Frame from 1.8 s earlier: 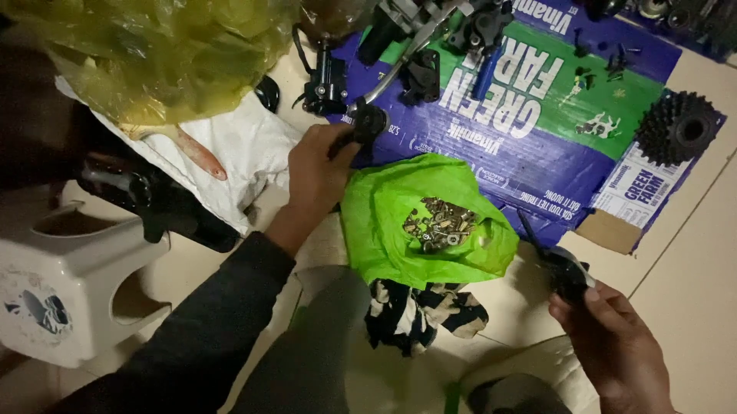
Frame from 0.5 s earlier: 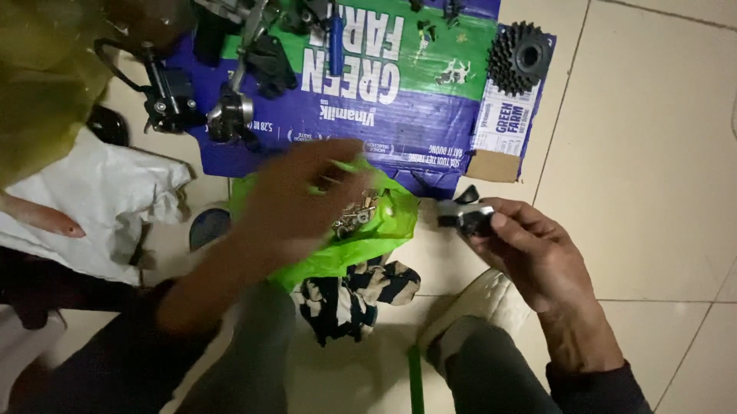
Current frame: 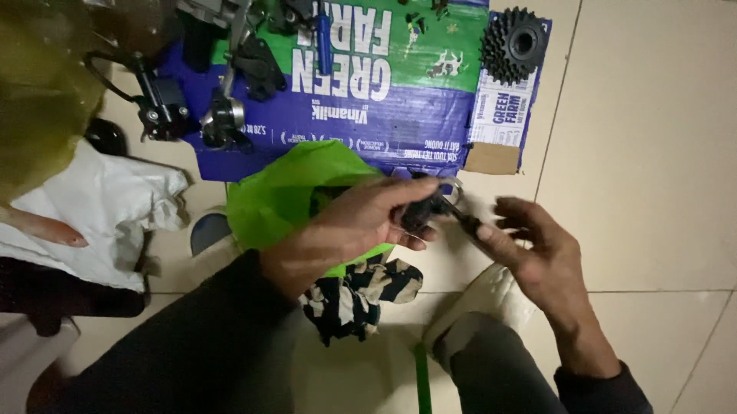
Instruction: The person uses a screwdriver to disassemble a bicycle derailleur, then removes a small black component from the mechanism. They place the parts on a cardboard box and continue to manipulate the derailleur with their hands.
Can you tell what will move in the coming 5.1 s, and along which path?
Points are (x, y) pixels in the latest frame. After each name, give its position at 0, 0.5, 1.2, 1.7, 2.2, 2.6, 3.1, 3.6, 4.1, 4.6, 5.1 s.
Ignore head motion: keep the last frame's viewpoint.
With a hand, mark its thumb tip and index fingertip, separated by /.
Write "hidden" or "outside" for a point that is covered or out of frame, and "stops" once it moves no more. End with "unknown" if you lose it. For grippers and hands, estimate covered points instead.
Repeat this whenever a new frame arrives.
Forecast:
silver and black thumb shifter: (426, 207) (391, 179) (376, 166) (375, 168) (373, 173) (375, 174) (374, 172) (374, 171) (375, 171) (381, 175) (384, 178)
large wooden-handled screwdriver: (474, 228) (476, 222) (475, 242) (479, 239) (479, 237) (479, 243) (473, 251) (475, 246) (472, 248) (476, 251) (475, 255)
left hand: (433, 182)/(442, 199) (395, 149)/(405, 168) (373, 140)/(397, 143) (373, 142)/(387, 159) (380, 149)/(389, 165) (382, 149)/(389, 165) (383, 147)/(392, 157) (385, 146)/(391, 161) (384, 146)/(395, 157) (390, 151)/(397, 165) (396, 153)/(397, 164)
right hand: (476, 231)/(501, 198) (482, 252)/(495, 225) (491, 280)/(501, 244) (493, 273)/(511, 243) (506, 270)/(509, 241) (512, 274)/(499, 272) (489, 293)/(485, 269) (493, 288)/(509, 270) (496, 276)/(488, 281) (488, 293)/(503, 275) (491, 289)/(493, 273)

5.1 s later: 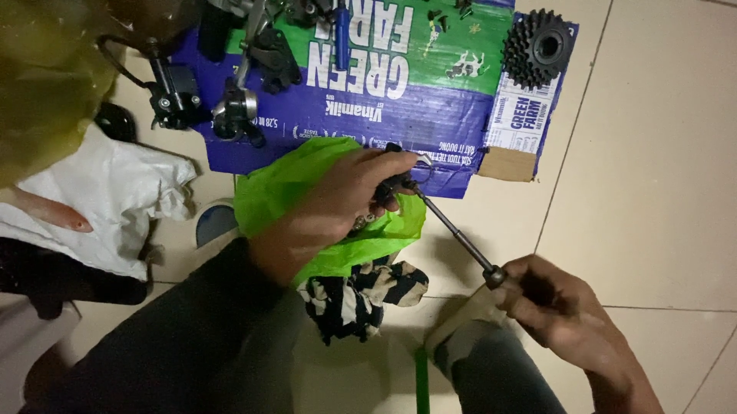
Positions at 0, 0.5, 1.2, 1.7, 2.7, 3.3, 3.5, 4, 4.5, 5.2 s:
silver and black thumb shifter: (397, 181) (402, 181) (404, 184) (406, 181) (425, 167) (422, 181) (434, 202) (442, 228) (348, 127) (322, 94)
large wooden-handled screwdriver: (485, 265) (484, 266) (491, 269) (489, 268) (494, 266) (557, 232) (548, 201) (523, 192) (514, 219) (519, 233)
left hand: (412, 155)/(412, 167) (414, 158)/(421, 170) (417, 161)/(415, 175) (419, 160)/(424, 176) (422, 194)/(427, 179) (423, 208)/(422, 149) (434, 233)/(438, 160) (433, 251)/(453, 204) (352, 144)/(337, 101) (305, 80)/(317, 60)
right hand: (500, 300)/(502, 284) (501, 281)/(489, 289) (497, 307)/(507, 271) (504, 295)/(500, 261) (511, 285)/(497, 252) (527, 248)/(519, 230) (495, 230)/(505, 184) (477, 214)/(477, 209) (488, 224)/(482, 220) (494, 235)/(487, 230)

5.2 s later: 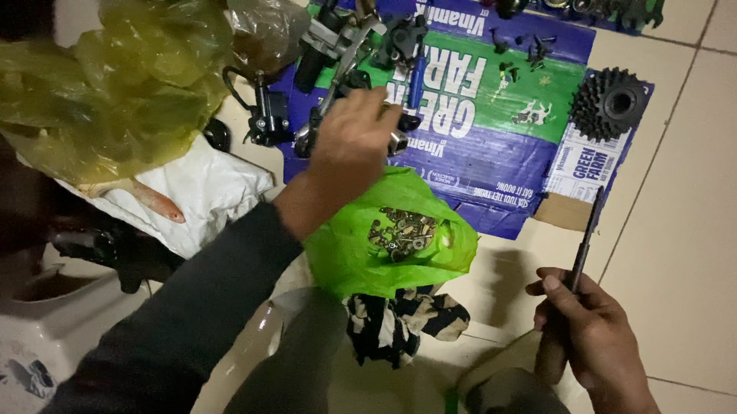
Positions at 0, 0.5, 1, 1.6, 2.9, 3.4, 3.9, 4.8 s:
silver and black thumb shifter: (395, 129) (405, 116) stops
silver and black thumb shifter: (306, 138) (325, 124) (521, 165) (509, 171) (485, 168) stops
large wooden-handled screwdriver: (575, 282) (571, 276) (575, 270) (562, 260) stops
green plastic bag of nuts and bolts: (391, 233) (391, 233) (391, 233) (391, 233) (413, 238) (415, 236) (409, 229) (393, 232)
left hand: (385, 116)/(398, 100) (336, 145)/(321, 117) (534, 168)/(536, 166) (507, 167)/(534, 157) (363, 214)/(375, 187) (387, 199)/(393, 182) (398, 195)/(386, 169) (371, 229)/(355, 191)
right hand: (547, 281)/(540, 274) (547, 262)/(548, 269) (574, 246)/(593, 242) (552, 200)/(553, 191) (445, 258)/(443, 258) (475, 223)/(474, 225) (447, 239)/(467, 226) (451, 248)/(460, 224)

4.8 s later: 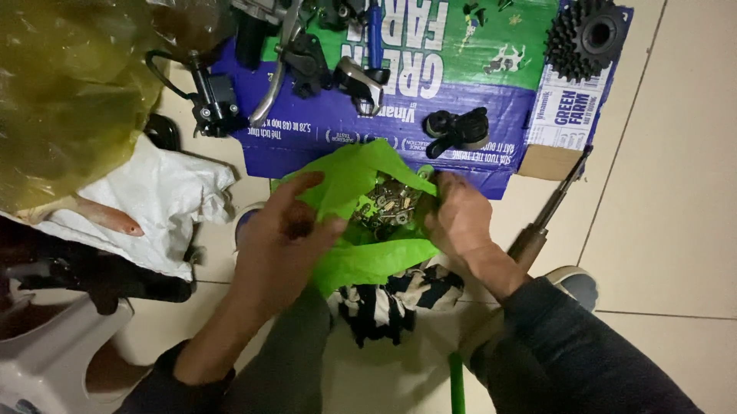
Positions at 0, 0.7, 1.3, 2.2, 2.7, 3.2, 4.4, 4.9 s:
green plastic bag of nuts and bolts: (363, 219) (334, 249) (326, 261) (360, 266) (362, 266) (348, 274) hidden outside
left hand: (338, 219)/(315, 178) (286, 234)/(283, 192) (230, 230)/(224, 197) (271, 241)/(275, 209) (280, 231)/(285, 204) (297, 228)/(300, 196) unknown
right hand: (434, 219)/(441, 192) (369, 297)/(348, 266) (450, 212)/(452, 219) (435, 199)/(427, 166) (420, 198)/(425, 199) (416, 256)/(425, 248) unknown

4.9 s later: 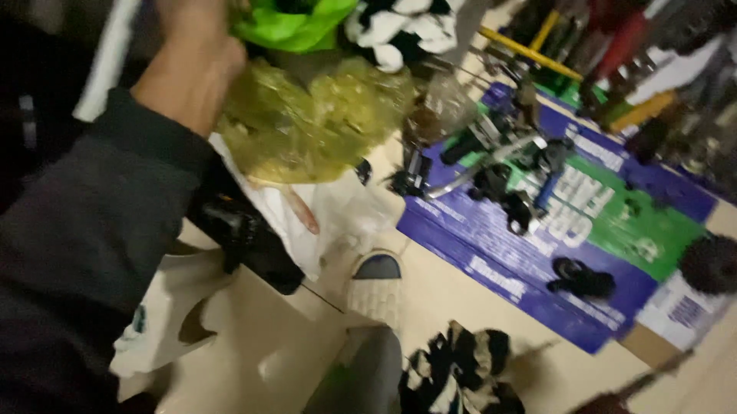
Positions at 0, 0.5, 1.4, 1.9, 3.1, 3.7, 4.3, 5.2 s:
silver and black thumb shifter: (582, 279) (582, 279) (582, 279) (582, 279) (588, 275) (594, 301) (573, 318) (564, 314)
green plastic bag of nuts and bolts: (290, 21) hidden hidden hidden hidden hidden (398, 113) (398, 113)
black and beige striped rag: (474, 359) (474, 359) (504, 339) (424, 219) (416, 223) stops
black and white striped rag: (443, 394) (443, 394) (443, 394) (442, 382) (472, 354) (454, 360) stops
left hand: outside (296, 138)/(316, 109) (500, 395)/(561, 363) (443, 281)/(447, 240) (535, 363)/(521, 317) (633, 347)/(595, 278) (580, 333)/(568, 321) (565, 320)/(572, 305)

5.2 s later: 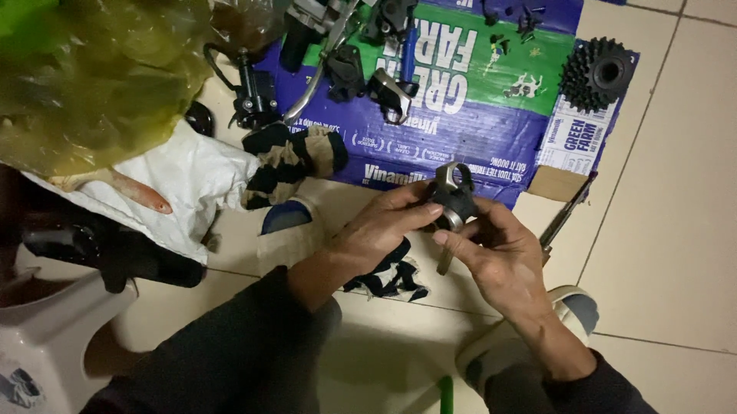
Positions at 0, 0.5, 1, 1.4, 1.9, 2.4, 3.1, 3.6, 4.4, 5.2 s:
silver and black thumb shifter: (453, 195) (448, 198) (437, 200) (432, 209) (422, 256) outside hidden hidden hidden hidden
left hand: (438, 203)/(449, 184) (439, 206)/(448, 189) (432, 208)/(431, 195) (423, 215)/(428, 212) (413, 260)/(422, 261) outside/(296, 379) unknown
right hand: (436, 237)/(457, 204) (432, 237)/(449, 210) (426, 234)/(442, 209) (428, 240)/(434, 218) (425, 300)/(431, 257) outside unknown

